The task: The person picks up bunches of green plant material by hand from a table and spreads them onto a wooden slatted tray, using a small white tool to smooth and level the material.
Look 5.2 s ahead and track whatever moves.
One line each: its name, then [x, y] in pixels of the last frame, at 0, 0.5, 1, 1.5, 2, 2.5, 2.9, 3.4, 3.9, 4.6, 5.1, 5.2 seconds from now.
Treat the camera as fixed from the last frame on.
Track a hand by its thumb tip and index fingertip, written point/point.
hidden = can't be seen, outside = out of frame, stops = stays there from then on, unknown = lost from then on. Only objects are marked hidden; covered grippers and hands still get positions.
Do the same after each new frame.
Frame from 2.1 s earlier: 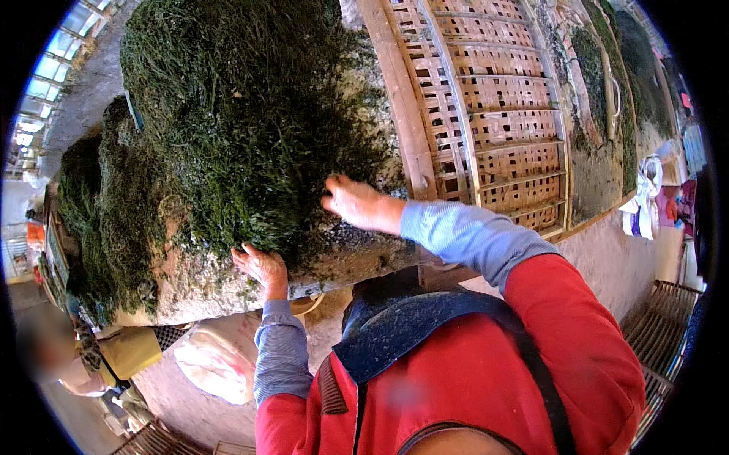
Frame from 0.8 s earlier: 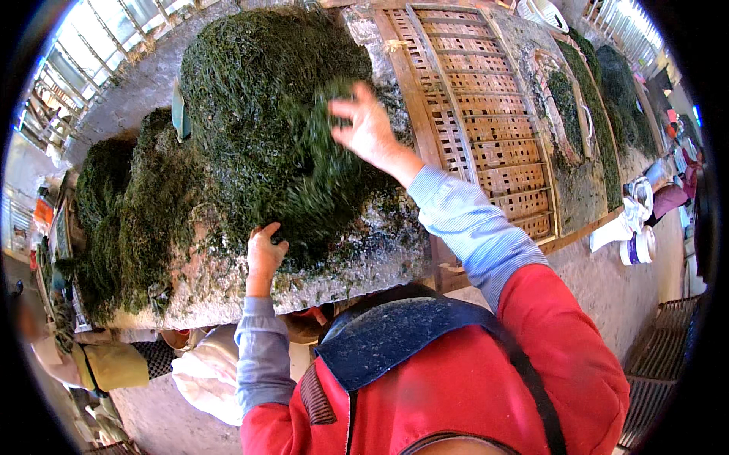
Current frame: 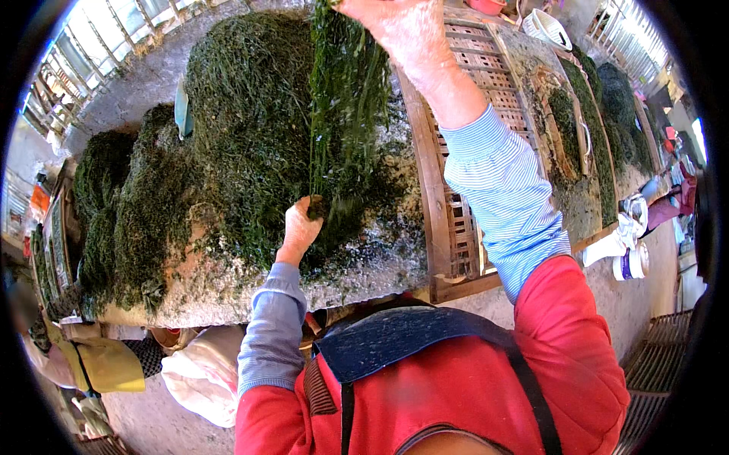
bunch of green seaweed: [345, 91] [317, 87] [344, 191] [312, 145] [324, 122] [262, 98] [321, 240] [267, 139] [424, 65] [557, 104] [485, 20] [476, 26]
left hand: [317, 216]/[320, 200] [283, 93]/[304, 84] [334, 170]/[345, 178] [304, 107]/[320, 111] [308, 82]/[325, 97] [211, 68]/[239, 72] [321, 181]/[348, 193] [227, 97]/[237, 108] [404, 9]/[407, 19] [547, 116]/[539, 116] [461, 18]/[456, 20] [449, 22]/[445, 25]
right hand: [321, 1]/outside [291, 62]/[300, 33] [358, 200]/[359, 199] [347, 235]/[352, 229] [342, 109]/[337, 100] [340, 182]/[340, 187] [323, 218]/[329, 209] [356, 292]/[359, 284] [514, 210]/[506, 201] [557, 87]/[554, 94] [509, 19]/[504, 18] [502, 22]/[498, 22]

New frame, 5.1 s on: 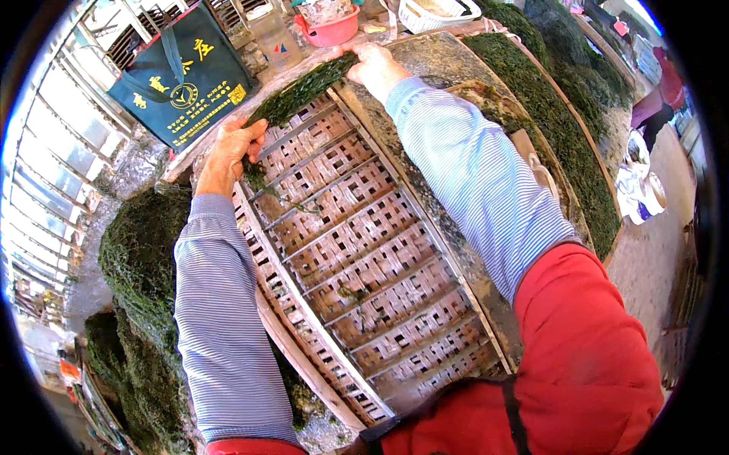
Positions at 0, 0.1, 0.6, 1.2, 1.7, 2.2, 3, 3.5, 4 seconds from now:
bunch of green seaweed: [298, 93] [301, 104] [281, 126] [252, 150] [285, 122] [287, 108] [292, 115] [277, 127] [261, 142]
small tuft of green seaweed: hidden hidden hidden hidden hidden hidden hidden [289, 359] [226, 343]
left hand: [265, 119]/[261, 128] [265, 126]/[262, 135] [258, 140]/[253, 152] [184, 201]/[187, 194] [244, 293]/[240, 286] [319, 367]/[307, 352] [223, 345]/[217, 332] [307, 377]/[301, 363] [231, 348]/[226, 335]
right hand: [353, 41]/[346, 45] [351, 50]/[346, 53] [287, 90]/[296, 93] [272, 122]/[290, 112] [301, 107]/[307, 105] [293, 104]/[312, 91] [304, 103]/[307, 102] [301, 107]/[305, 104] [280, 121]/[293, 107]

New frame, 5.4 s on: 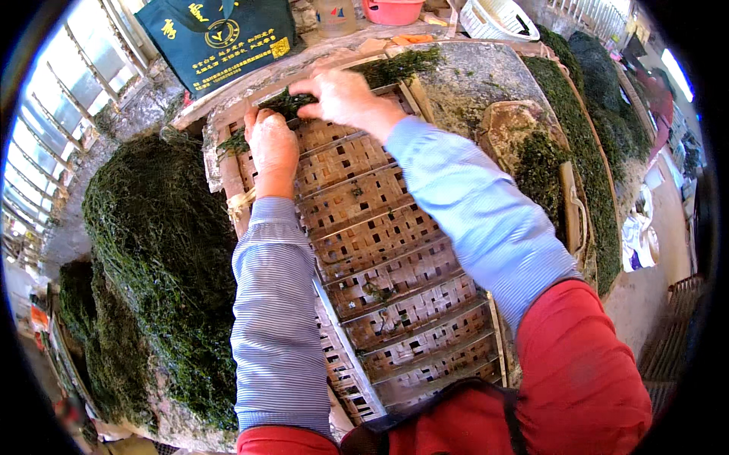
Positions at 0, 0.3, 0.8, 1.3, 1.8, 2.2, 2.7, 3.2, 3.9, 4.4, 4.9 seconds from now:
bunch of green seaweed: [293, 105] [328, 88] [327, 89] [326, 93] [352, 79] [349, 81] [353, 82] [357, 81] [324, 92] [319, 92] [314, 93]
left hand: [282, 125]/[282, 121] [285, 126]/[284, 119] [285, 122]/[282, 109] [288, 124]/[288, 110] [287, 127]/[291, 104] [293, 122]/[299, 99] [295, 122]/[307, 99] [298, 118]/[308, 98] [373, 101]/[379, 85] [373, 100]/[381, 74] [368, 99]/[371, 85]
right hand: [303, 101]/[305, 88] [369, 64]/[369, 56] [358, 85]/[373, 80] [350, 97]/[366, 95] [489, 106]/[499, 102] [512, 96]/[511, 93] [446, 92]/[447, 72] [473, 95]/[475, 95] [481, 61]/[484, 66] [409, 71]/[405, 48] [389, 60]/[387, 45]

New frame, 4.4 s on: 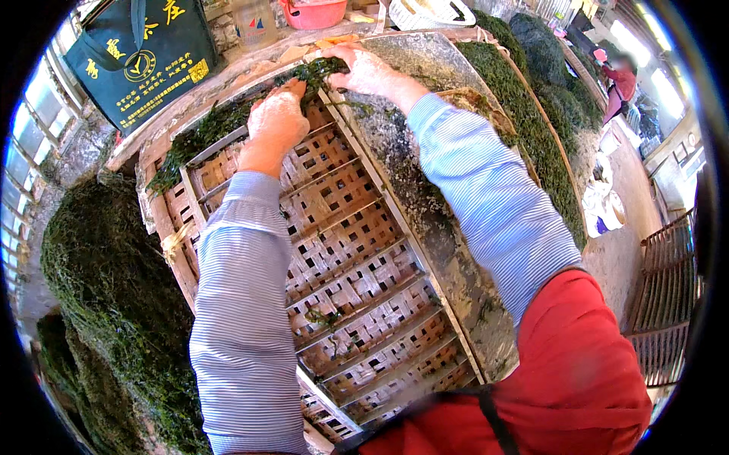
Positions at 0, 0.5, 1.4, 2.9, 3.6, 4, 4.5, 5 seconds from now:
bunch of green seaweed: [237, 114] [232, 116] [255, 102] [244, 110] [246, 105] [250, 105] [267, 94] [258, 106]
left hand: [293, 114]/[300, 84] [289, 113]/[292, 97] [223, 144]/[226, 121] [213, 157]/[206, 160] [177, 171]/[176, 150] [210, 104]/[217, 97] [167, 140]/[152, 126] [211, 152]/[212, 129]
right hand: [330, 76]/[324, 52] [304, 69]/[301, 52] [309, 98]/[298, 64] [380, 44]/[381, 45] [207, 176]/[200, 154] [203, 186]/[193, 159] [213, 151]/[213, 146] [464, 145]/[464, 125]

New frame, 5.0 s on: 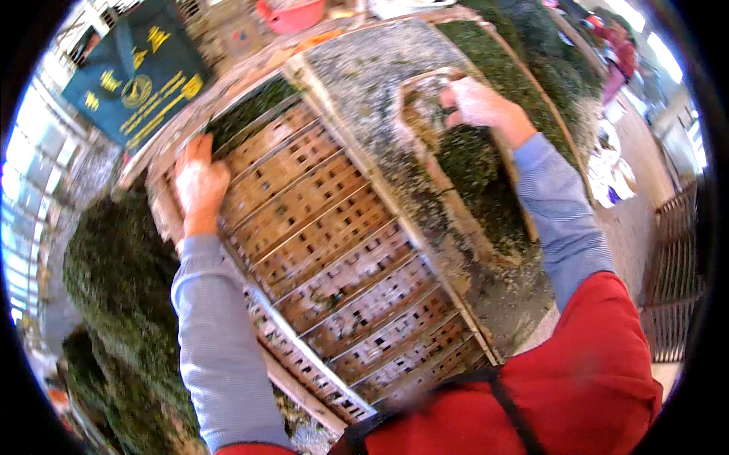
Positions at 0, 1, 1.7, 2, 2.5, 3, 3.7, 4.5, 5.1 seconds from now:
wooden press with white handle: [514, 188] [514, 188] [514, 188] [514, 188] [512, 173] [511, 160] [342, 98] [197, 156] [200, 186]
bunch of green seaweed: [248, 113] [221, 124] [243, 114] [249, 108] [226, 127] [254, 102] [248, 113] hidden hidden
left hand: [212, 160]/[210, 140] [214, 162]/[217, 138] [227, 144]/[238, 110] [230, 147]/[240, 118] [276, 115]/[299, 88] [236, 102]/[237, 93] [202, 160]/[196, 132] [207, 189]/[203, 171] [248, 405]/[225, 408]
right hand: [451, 123]/[450, 103] [231, 140]/[229, 135] [287, 99]/[249, 96] [263, 86]/[264, 82] [370, 75]/[371, 65] [517, 178]/[529, 155] [405, 85]/[383, 74] [219, 129]/[219, 119] [222, 352]/[176, 353]

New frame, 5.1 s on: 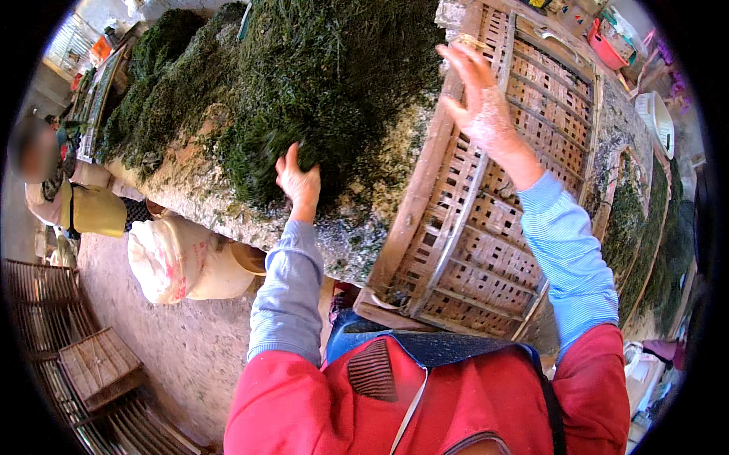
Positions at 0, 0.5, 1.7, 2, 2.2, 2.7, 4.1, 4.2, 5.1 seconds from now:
bunch of green seaweed: [279, 148] [290, 165] [310, 23] [322, 110] [305, 121] [209, 61] [271, 141] [275, 141] [265, 174]
left hand: [310, 166]/[292, 146] [294, 213]/[273, 180] [239, 8]/[316, 14] [323, 109]/[323, 114] [297, 75]/[300, 88] [187, 24]/[206, 17] [279, 96]/[299, 104] [280, 94]/[299, 102] [263, 135]/[280, 136]
right hand: [447, 96]/[442, 51] [326, 157]/[318, 145] outside [346, 75]/[362, 56] [342, 147]/[355, 119] [368, 127]/[370, 107] [306, 134]/[310, 128] [295, 88]/[296, 79] [336, 123]/[341, 124]

